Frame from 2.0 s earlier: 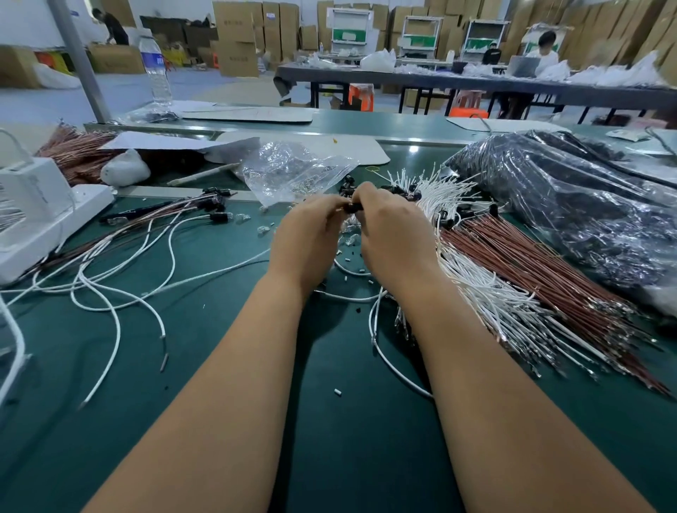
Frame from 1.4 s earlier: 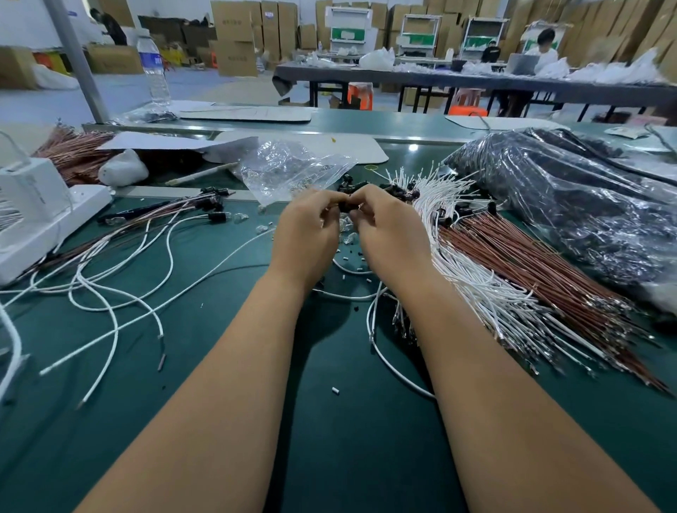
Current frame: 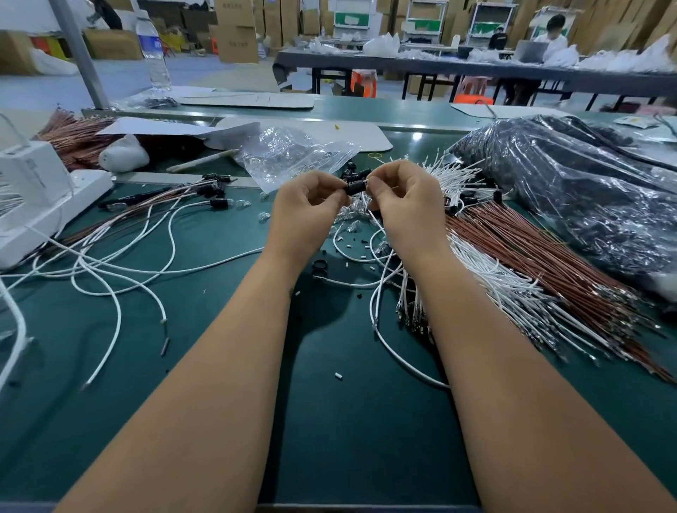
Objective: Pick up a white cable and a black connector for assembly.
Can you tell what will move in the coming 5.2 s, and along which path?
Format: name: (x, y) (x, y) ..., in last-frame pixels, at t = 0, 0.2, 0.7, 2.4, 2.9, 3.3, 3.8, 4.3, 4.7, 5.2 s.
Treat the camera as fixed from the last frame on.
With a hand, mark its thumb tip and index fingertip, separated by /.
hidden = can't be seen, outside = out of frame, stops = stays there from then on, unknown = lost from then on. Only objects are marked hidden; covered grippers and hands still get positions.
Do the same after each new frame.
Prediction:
black connector: (355, 187) (357, 186) (356, 182) (376, 207) (345, 186) (337, 191) (341, 199) (356, 204) (358, 200) (383, 192)
white cable: (243, 255) (241, 257) (233, 262) (229, 278) (220, 291) (218, 284) (220, 281) (229, 276) (230, 273) (224, 255)
brown wire: hidden hidden hidden hidden (389, 190) (386, 190) (386, 194) (380, 201) (340, 201) (317, 193)
left hand: (338, 198)/(345, 191) (341, 196)/(346, 191) (344, 192)/(345, 188) (365, 204)/(368, 205) (334, 192)/(344, 185) (326, 194)/(336, 190) (327, 199)/(335, 195) (344, 203)/(347, 200) (344, 200)/(349, 197) (299, 199)/(300, 179)
right hand: (371, 180)/(368, 179) (373, 178)/(369, 178) (387, 170)/(368, 172) (495, 211)/(499, 205) (397, 199)/(379, 192) (403, 181)/(391, 184) (404, 183)/(393, 186) (392, 193)/(379, 191) (358, 203)/(356, 191) (380, 188)/(382, 186)

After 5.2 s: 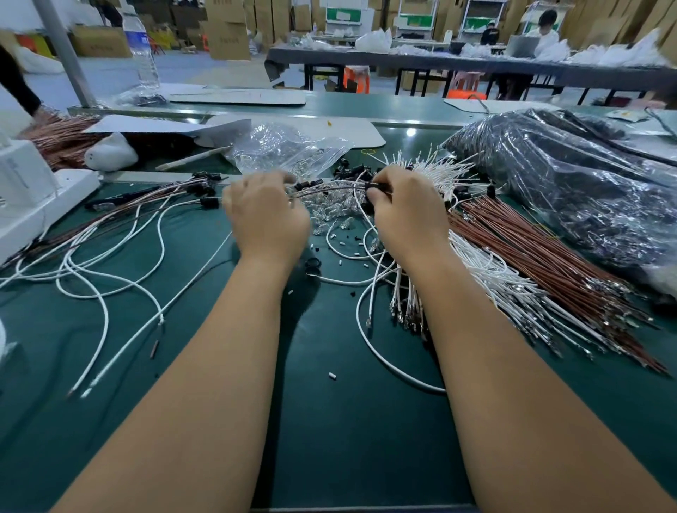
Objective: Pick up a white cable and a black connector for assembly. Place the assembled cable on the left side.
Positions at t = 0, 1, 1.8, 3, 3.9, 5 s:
black connector: (376, 188) (345, 192) (348, 198) (350, 200) (345, 195) (339, 205)
white cable: (215, 255) (185, 284) (182, 288) (175, 300) (186, 292) (180, 301)
brown wire: (309, 190) (244, 229) (252, 227) (240, 254) (238, 256) (236, 249)
left hand: (290, 196)/(291, 176) (335, 201)/(336, 183) (334, 203)/(336, 205) (345, 210)/(338, 217) (342, 202)/(340, 204) (336, 214)/(334, 217)
right hand: (372, 184)/(375, 182) (350, 193)/(350, 191) (362, 186)/(360, 195) (366, 188)/(359, 188) (349, 194)/(350, 189) (340, 202)/(340, 195)

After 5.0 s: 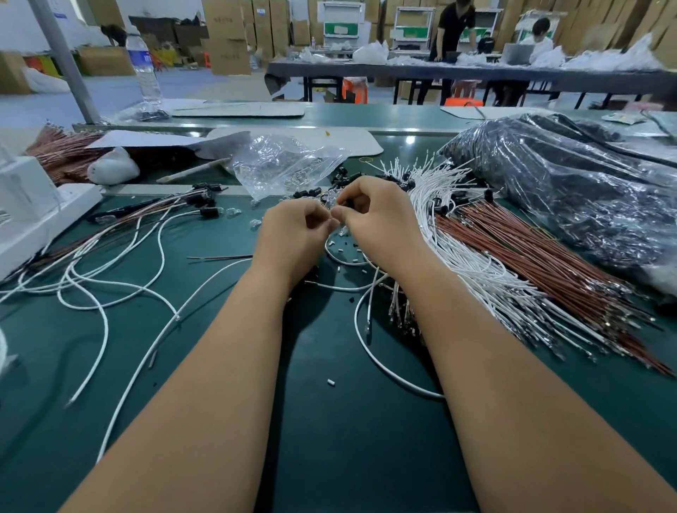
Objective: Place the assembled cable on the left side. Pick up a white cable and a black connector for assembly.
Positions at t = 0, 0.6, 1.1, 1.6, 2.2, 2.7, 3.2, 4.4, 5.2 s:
black connector: (336, 212) (328, 201) (332, 200) (346, 206) (349, 208) (351, 205) (350, 203) (344, 184) (222, 215)
white cable: (180, 310) (174, 305) (172, 310) (177, 310) (180, 302) (174, 310) (180, 304) (193, 282) (103, 301)
brown wire: (235, 257) (230, 260) (228, 264) (232, 261) (233, 260) (232, 264) (238, 261) (306, 190) (134, 226)
small clear plastic cap: hidden (342, 239) (341, 220) (360, 195) (358, 197) (361, 202) hidden (361, 181) hidden
left hand: (333, 221)/(332, 224) (322, 212)/(319, 219) (326, 209)/(324, 211) (337, 214)/(340, 215) (338, 215)/(341, 224) (339, 207)/(341, 210) (338, 206)/(342, 215) (282, 193)/(291, 201) (316, 228)/(323, 212)
right hand: (337, 208)/(337, 202) (338, 233)/(340, 228) (344, 224)/(338, 216) (367, 187)/(362, 196) (356, 193)/(357, 193) (360, 195)/(360, 199) (359, 189)/(362, 200) (371, 187)/(364, 175) (360, 191)/(352, 188)

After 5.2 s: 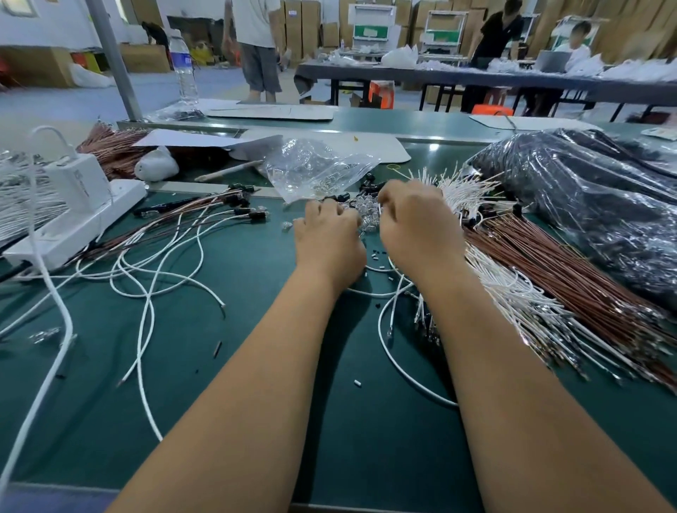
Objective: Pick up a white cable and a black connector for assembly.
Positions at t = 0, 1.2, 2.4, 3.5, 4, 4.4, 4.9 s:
black connector: hidden hidden hidden hidden (379, 237) (362, 205) (361, 200)
left hand: (347, 233)/(353, 217) (350, 205)/(351, 199) (377, 233)/(384, 223) (368, 243)/(378, 221) (382, 241)/(385, 233) (360, 213)/(367, 200) (358, 210)/(362, 194)
right hand: (393, 200)/(385, 196) (415, 191)/(406, 200) (414, 199)/(404, 211) (405, 210)/(389, 214) (407, 215)/(389, 198) (407, 206)/(398, 202) (407, 214)/(393, 209)

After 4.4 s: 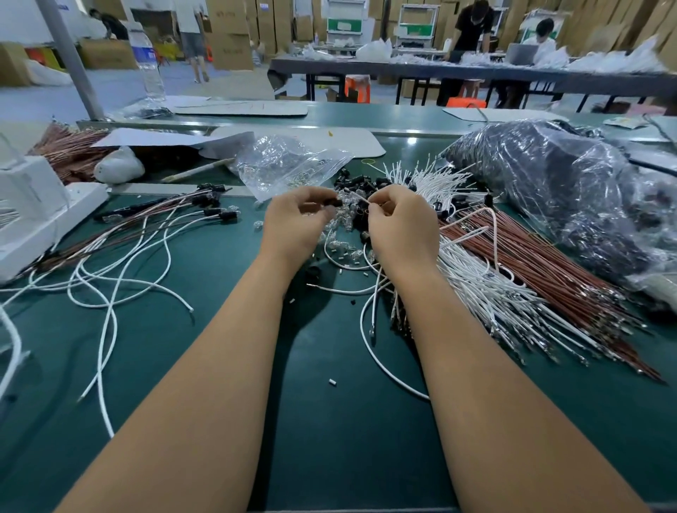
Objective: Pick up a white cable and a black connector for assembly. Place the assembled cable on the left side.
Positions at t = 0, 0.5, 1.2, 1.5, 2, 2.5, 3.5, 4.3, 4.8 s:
black connector: (333, 202) (332, 197) (336, 203) (347, 208) (346, 208) (383, 195) (373, 206) (340, 200) (338, 195)
white cable paired with brown wire: (468, 235) (471, 234) (467, 235) (460, 238) (453, 241) (344, 194) (302, 208) (226, 264) (223, 269)
left hand: (332, 210)/(338, 196) (330, 207)/(333, 190) (335, 213)/(339, 192) (341, 215)/(347, 194) (334, 211)/(339, 186) (234, 208)/(220, 169) (286, 206)/(291, 205) (326, 202)/(334, 203) (326, 197)/(333, 194)
right hand: (378, 201)/(369, 198) (379, 209)/(365, 204) (378, 206)/(366, 204) (364, 204)/(355, 203) (358, 211)/(346, 203) (400, 202)/(389, 193) (384, 208)/(375, 199) (357, 208)/(358, 202) (357, 194)/(362, 199)

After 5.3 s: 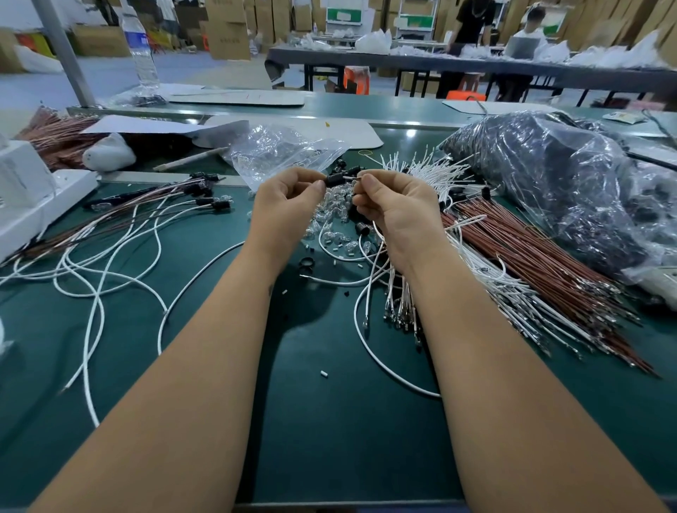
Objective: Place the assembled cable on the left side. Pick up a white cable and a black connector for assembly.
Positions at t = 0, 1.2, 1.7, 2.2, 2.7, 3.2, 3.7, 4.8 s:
black connector: (334, 181) (339, 189) (347, 188) (350, 187) (345, 182) (351, 186) (344, 178) (352, 182)
left hand: (322, 184)/(329, 180) (325, 191)/(332, 193) (337, 193)/(339, 191) (343, 196)/(342, 193) (339, 192)/(338, 191) (336, 195)/(344, 183) (340, 189)/(344, 187) (341, 191)/(343, 192)
right hand: (362, 182)/(360, 179) (363, 179)/(361, 180) (371, 179)/(368, 180) (362, 185)/(360, 183) (348, 189)/(349, 177) (360, 187)/(356, 181) (342, 193)/(346, 173) (363, 184)/(360, 185)

